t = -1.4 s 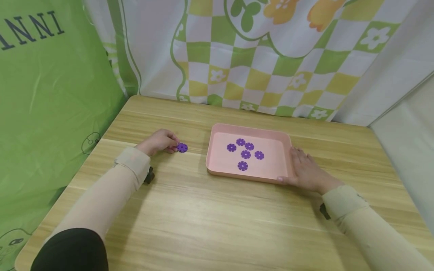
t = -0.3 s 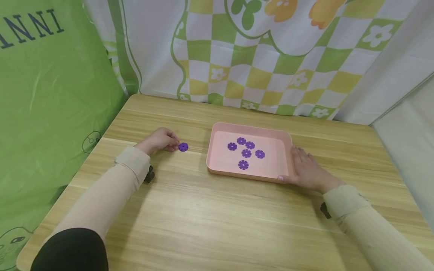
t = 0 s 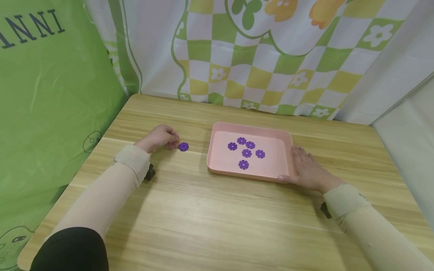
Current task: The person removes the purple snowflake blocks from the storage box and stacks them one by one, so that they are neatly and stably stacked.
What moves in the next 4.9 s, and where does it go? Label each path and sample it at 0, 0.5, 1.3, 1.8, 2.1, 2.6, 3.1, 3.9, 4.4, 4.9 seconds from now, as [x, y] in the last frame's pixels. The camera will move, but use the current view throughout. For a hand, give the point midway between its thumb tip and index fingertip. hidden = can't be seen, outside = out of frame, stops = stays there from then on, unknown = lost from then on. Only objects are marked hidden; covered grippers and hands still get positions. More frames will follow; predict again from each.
purple snowflake block: [233, 146] [233, 146] [233, 146] [233, 146] [233, 146] [234, 147] [233, 148] [233, 142] [228, 134] [219, 130]
left hand: [182, 139] [189, 132] [221, 130] [234, 135] [237, 140] [237, 146] [234, 147] [233, 140] [228, 132] [219, 128]

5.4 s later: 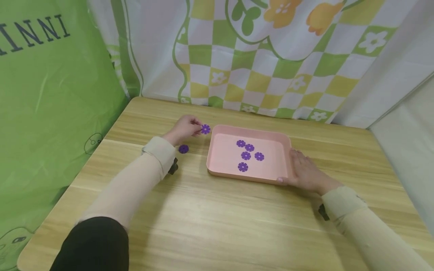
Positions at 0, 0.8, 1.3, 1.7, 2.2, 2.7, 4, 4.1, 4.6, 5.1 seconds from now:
purple snowflake block: [205, 129] [193, 133] [184, 138] [182, 140] [181, 145] [181, 145] stops
left hand: [205, 127] [192, 131] [184, 136] [182, 138] [181, 142] stops

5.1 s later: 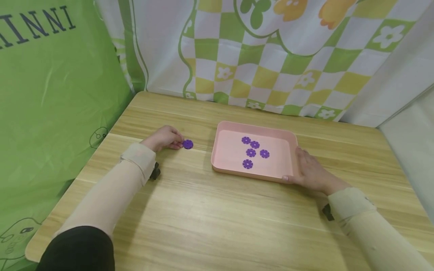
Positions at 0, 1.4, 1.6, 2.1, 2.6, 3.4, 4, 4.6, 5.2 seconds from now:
purple snowflake block: [248, 163] [248, 163] [248, 163] [248, 163] [248, 163] [250, 164] [248, 163] [236, 137] [218, 127]
left hand: [187, 141] [213, 124] [220, 125] [242, 135] [253, 153] [249, 165] [251, 159] [237, 134] [218, 126]

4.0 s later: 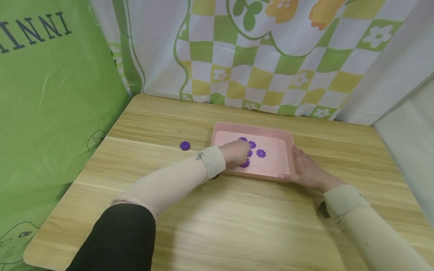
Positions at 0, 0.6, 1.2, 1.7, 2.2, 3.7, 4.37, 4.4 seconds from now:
purple snowflake block: [245, 163] [232, 137] [215, 128] [200, 128] [190, 131] [183, 142] stops
left hand: [247, 159] [233, 135] [214, 127] [201, 125] [190, 128] [183, 140] stops

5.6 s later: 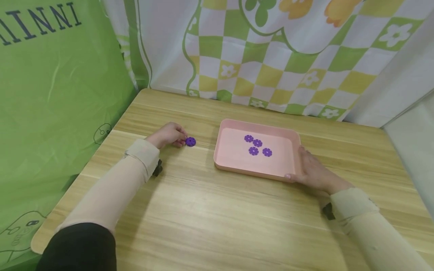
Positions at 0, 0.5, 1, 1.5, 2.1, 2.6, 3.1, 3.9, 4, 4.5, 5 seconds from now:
left hand: [190, 138] [190, 140] [190, 139] [191, 139] [191, 132] [204, 122] [228, 121] [258, 143] [258, 144] [257, 149] [256, 150]

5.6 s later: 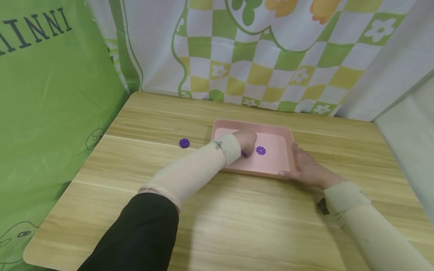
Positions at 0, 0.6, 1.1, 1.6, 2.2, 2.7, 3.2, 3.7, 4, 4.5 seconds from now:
purple snowflake block: [245, 154] [245, 156] [245, 157] [246, 147] [238, 135] [222, 129] [203, 126] [194, 127] [187, 130] [182, 137]
left hand: [249, 152] [250, 153] [248, 154] [245, 141] [239, 131] [222, 127] [204, 124] [194, 125] [187, 129] [183, 134]

